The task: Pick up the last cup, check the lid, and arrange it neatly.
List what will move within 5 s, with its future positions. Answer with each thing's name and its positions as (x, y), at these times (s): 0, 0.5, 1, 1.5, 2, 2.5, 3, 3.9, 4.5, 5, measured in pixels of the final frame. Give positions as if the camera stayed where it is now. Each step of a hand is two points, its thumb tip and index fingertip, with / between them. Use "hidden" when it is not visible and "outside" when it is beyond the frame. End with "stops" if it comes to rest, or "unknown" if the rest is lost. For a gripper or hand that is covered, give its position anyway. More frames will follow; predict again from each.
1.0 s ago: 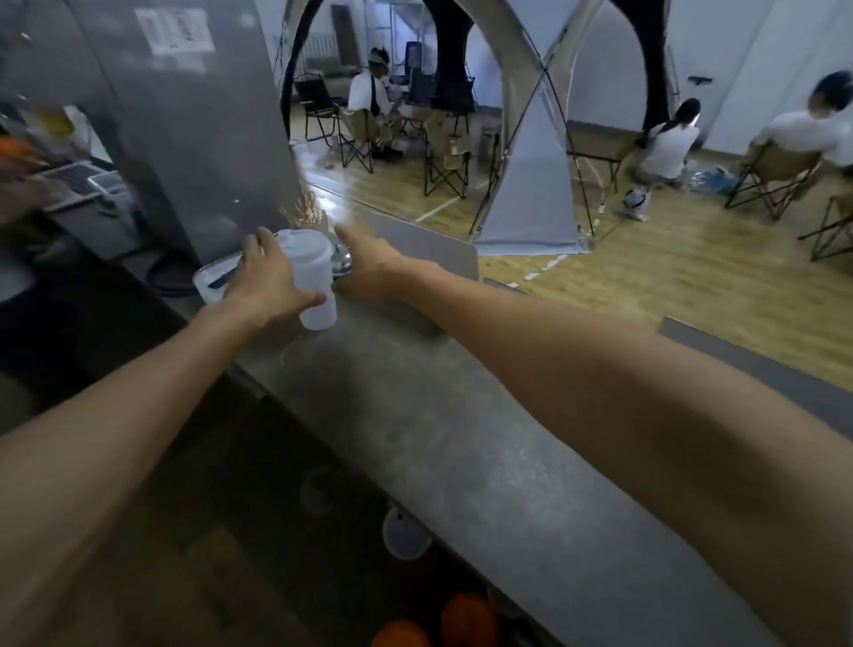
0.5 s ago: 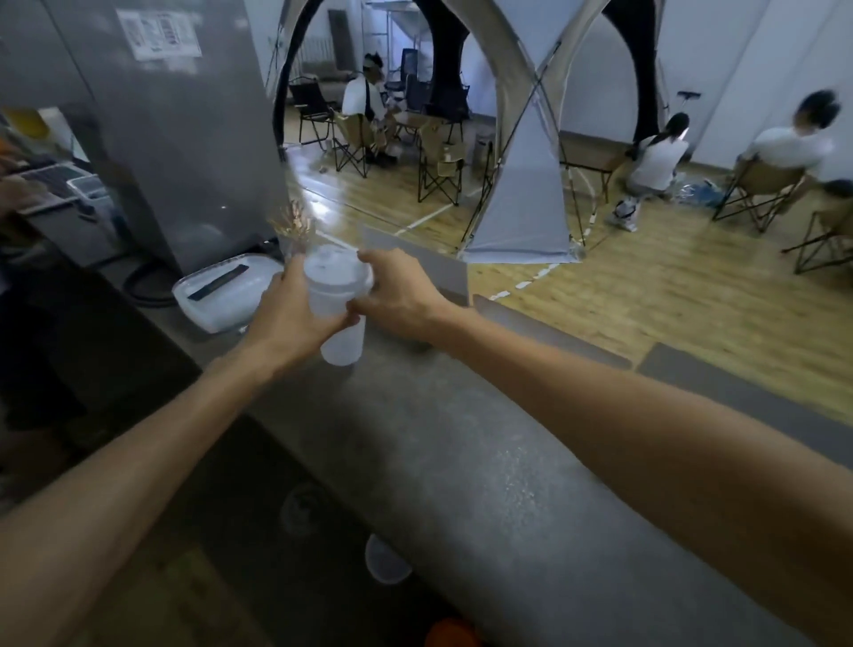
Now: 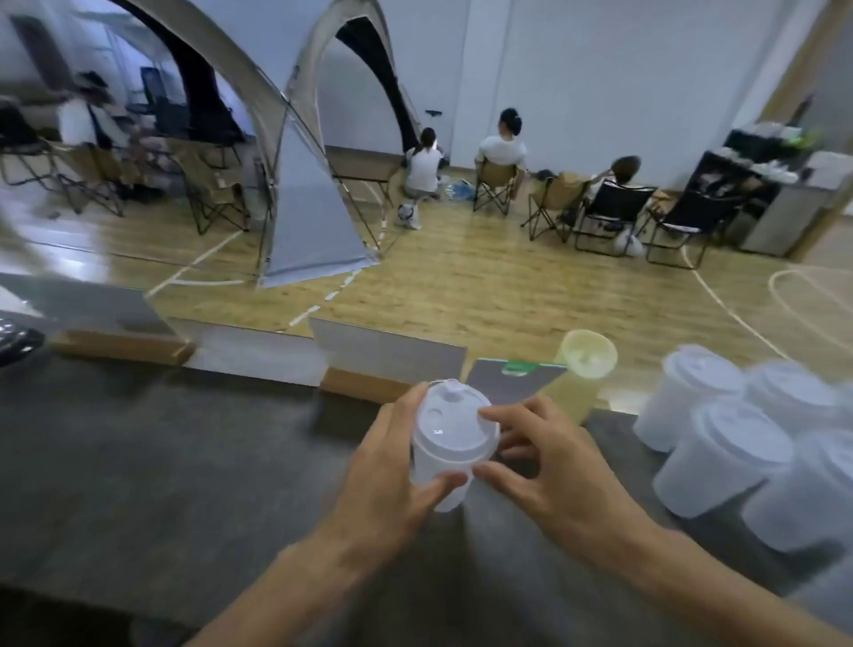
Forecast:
translucent plastic cup with white lid: (450, 440) (632, 513) (623, 515) (629, 517) (632, 518) (628, 512) (616, 509) (610, 508) (685, 525) (821, 578)
left hand: (470, 479)/(444, 386) (667, 541)/(623, 447) (653, 520)/(610, 449) (650, 520)/(610, 448) (651, 519)/(606, 446) (632, 498)/(589, 436) (574, 445)/(585, 454) (616, 431)/(607, 442) (733, 574)/(672, 468) outside/(787, 501)
right hand: (471, 473)/(471, 416) (655, 521)/(651, 486) (632, 445)/(640, 460) (651, 488)/(634, 461) (634, 500)/(637, 455) (654, 513)/(650, 437) (651, 515)/(640, 438) (650, 515)/(636, 436) (723, 544)/(698, 453) outside/(825, 502)

